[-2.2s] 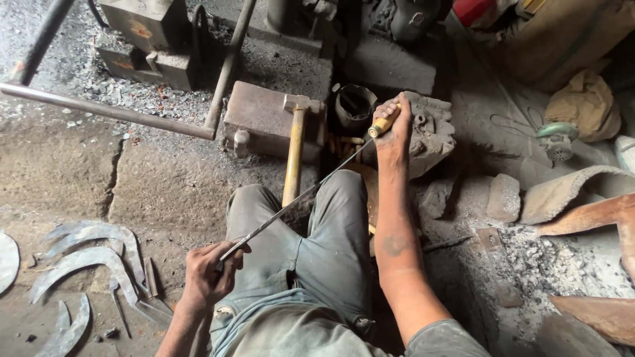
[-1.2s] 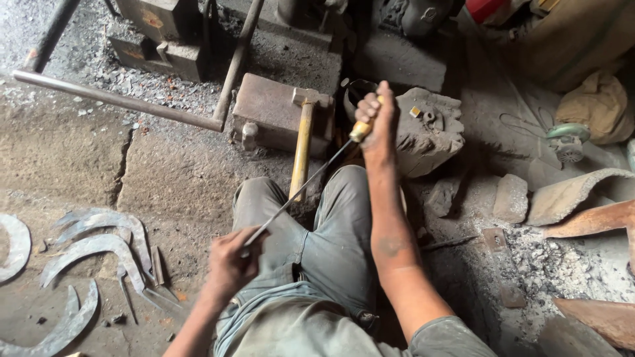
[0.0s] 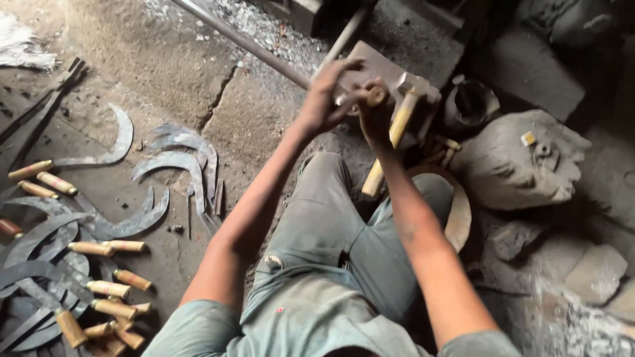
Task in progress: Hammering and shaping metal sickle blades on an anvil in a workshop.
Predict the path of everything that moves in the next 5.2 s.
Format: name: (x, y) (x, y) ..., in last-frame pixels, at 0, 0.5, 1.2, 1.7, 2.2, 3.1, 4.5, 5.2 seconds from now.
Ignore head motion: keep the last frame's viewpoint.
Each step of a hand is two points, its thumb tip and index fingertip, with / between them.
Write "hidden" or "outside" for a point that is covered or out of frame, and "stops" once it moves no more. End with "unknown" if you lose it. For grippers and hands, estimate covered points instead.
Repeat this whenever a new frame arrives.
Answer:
sickle with wooden handle: (365, 97) (353, 73) (351, 83) (346, 82) (340, 88) (346, 126) (348, 113) (325, 99)
hammer with yellow handle: (395, 131) (395, 130) (494, 48) (427, 85) (396, 126) (414, 105) (413, 158) (391, 138)
left hand: (364, 96)/(360, 61) (381, 65)/(367, 73) (377, 70)/(363, 82) (369, 68)/(359, 77) (365, 79)/(355, 81) (366, 109)/(351, 115) (354, 86)/(354, 84) (340, 92)/(332, 85)
right hand: (353, 94)/(364, 85) (392, 125)/(389, 131) (470, 43)/(475, 37) (404, 74)/(420, 72) (383, 113)/(396, 115) (405, 100)/(395, 110) (393, 115)/(396, 140) (381, 109)/(386, 134)

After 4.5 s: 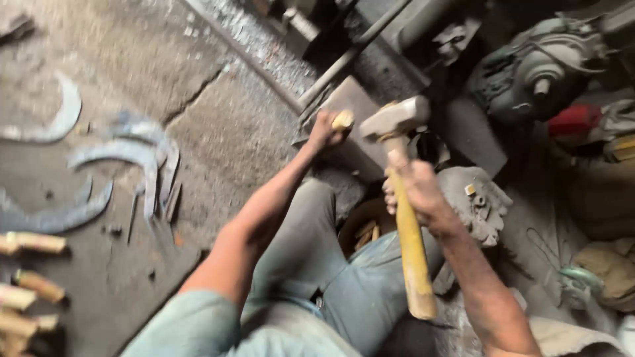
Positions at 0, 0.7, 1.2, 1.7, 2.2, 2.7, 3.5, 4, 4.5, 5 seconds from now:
sickle with wooden handle: (327, 134) (314, 118) (307, 121) (318, 170) (315, 170) (316, 169) (338, 95) (337, 124) (346, 144) (340, 144)
hammer with yellow handle: (405, 193) (382, 170) (367, 193) (457, 138) (407, 148) (370, 159) (376, 188) (373, 181) (482, 156) (442, 149)
left hand: (338, 110)/(338, 109) (330, 115)/(323, 106) (321, 101)/(320, 109) (338, 150)/(328, 168) (333, 151)/(327, 168) (335, 147)/(328, 166) (364, 90)/(359, 85) (319, 170)/(323, 151) (336, 175)/(329, 190) (334, 184)/(329, 200)
right hand: (390, 151)/(386, 173) (375, 142)/(373, 165) (367, 165)/(365, 180) (470, 109)/(446, 125) (403, 130)/(396, 150) (364, 142)/(361, 162) (374, 159)/(373, 175) (371, 164)/(372, 177) (481, 140)/(459, 145) (432, 136)/(420, 151)

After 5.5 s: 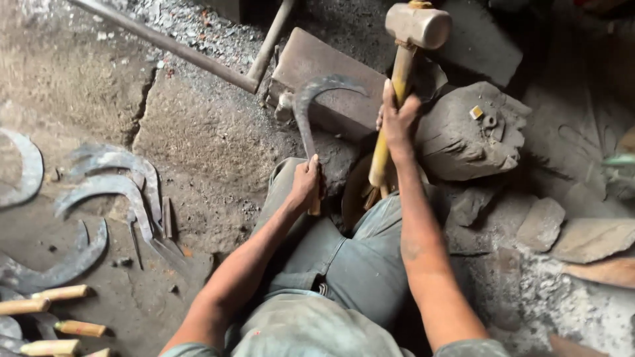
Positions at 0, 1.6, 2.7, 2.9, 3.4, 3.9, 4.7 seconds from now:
sickle with wooden handle: (302, 111) (324, 98) (329, 106) (344, 118) (340, 135) (332, 141) (277, 79)
hammer with yellow handle: (397, 94) (345, 101) (362, 106) (379, 77) (357, 78) (339, 96) (340, 120)
left hand: (316, 155)/(318, 175) (307, 137)/(308, 153) (310, 137)/(308, 156) (314, 148)/(308, 164) (319, 153)/(316, 169) (319, 155)/(310, 175) (277, 134)/(279, 156)
right hand: (381, 87)/(384, 98) (336, 94)/(344, 98) (351, 111)/(358, 114) (360, 87)/(368, 89) (332, 109)/(344, 106) (332, 99)/(339, 103) (330, 107)/(332, 113)

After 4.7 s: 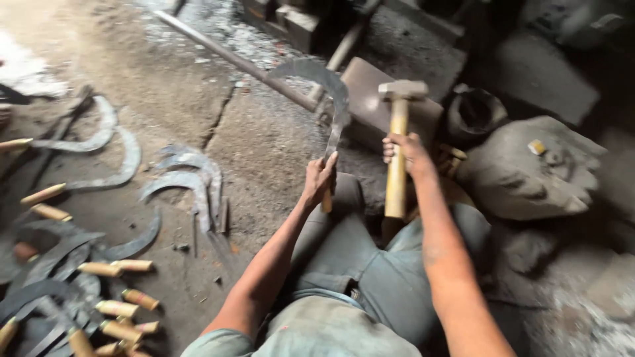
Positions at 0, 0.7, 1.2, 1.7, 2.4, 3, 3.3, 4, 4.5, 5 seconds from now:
sickle with wooden handle: (340, 104) (336, 76) (300, 95) (326, 126) (363, 147) (331, 129) (288, 125) (258, 153) (249, 127) (244, 143)
hammer with yellow handle: (398, 141) (387, 142) (387, 142) (385, 136) (402, 126) (407, 133) (404, 130) (394, 123) stops
left hand: (335, 154)/(334, 174) (294, 68)/(295, 71) (305, 93)/(297, 93) (324, 137)/(323, 125) (350, 165)/(360, 144) (321, 137)/(329, 136) (260, 130)/(285, 137) (238, 150)/(262, 157) (232, 121)/(258, 127) (240, 125)/(259, 143)
right hand: (388, 133)/(388, 139) (320, 143)/(329, 154) (367, 122)/(391, 112) (376, 127)/(375, 128) (394, 131)/(406, 123) (394, 137)/(401, 136) (387, 133)/(398, 133) (265, 154)/(260, 152) (264, 203)/(263, 205) (283, 207)/(284, 203)

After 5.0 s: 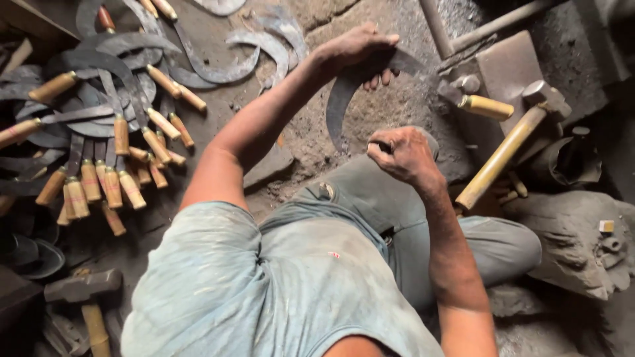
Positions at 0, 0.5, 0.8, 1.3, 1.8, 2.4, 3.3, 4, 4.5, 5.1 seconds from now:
sickle with wooden handle: (382, 60) (389, 74) (381, 83) (372, 66) (391, 102) (511, 59) (497, 45) (500, 48) (510, 49) (311, 90)
left hand: (397, 38)/(393, 71) (395, 52)/(393, 70) (390, 67)/(386, 94) (361, 53)/(373, 72) (439, 28)/(435, 35) (396, 35)/(396, 32) outside outside (396, 27)/(376, 49) (322, 113)/(313, 117)
right hand: (372, 147)/(372, 144) (369, 109)/(374, 83) (474, 118)/(472, 117) (527, 152)/(529, 161) (384, 165)/(385, 172) (419, 123)/(403, 144) (422, 116)/(411, 135) (425, 120)/(413, 139) (430, 119)/(418, 136) (358, 156)/(359, 153)

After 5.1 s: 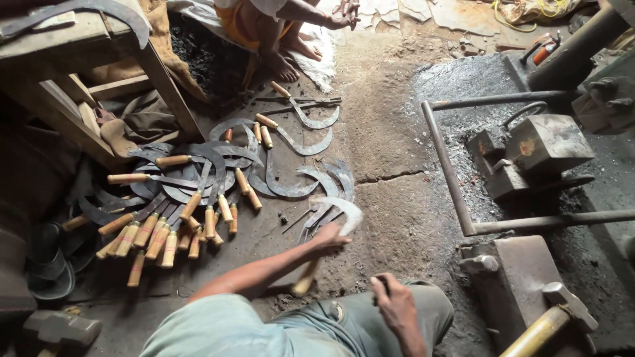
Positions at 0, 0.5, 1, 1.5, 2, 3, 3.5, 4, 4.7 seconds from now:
sickle with wooden handle: (347, 220) (214, 169) (222, 180) stops
hammer with yellow handle: (536, 332) (536, 332) (536, 332) (523, 314) (533, 336) outside (567, 348) (537, 322) outside
bare curved sickle blade: (327, 182) (327, 182) (327, 182) (345, 190) (500, 209) (579, 317) (586, 325) (564, 326) (558, 254)
left hand: (351, 240)/(343, 241) (231, 196)/(224, 187) (313, 221)/(305, 210) (314, 234)/(314, 231) (404, 249)/(408, 244) (480, 314)/(462, 319) (463, 316)/(442, 320) (457, 315)/(434, 313) (490, 272)/(472, 288)
right hand: (376, 279)/(377, 278) (427, 264)/(427, 259) (554, 356)/outside (505, 325)/(513, 336) (526, 339)/(519, 343) outside (515, 338)/(526, 351) (494, 325)/(507, 334) (509, 342)/(514, 351)

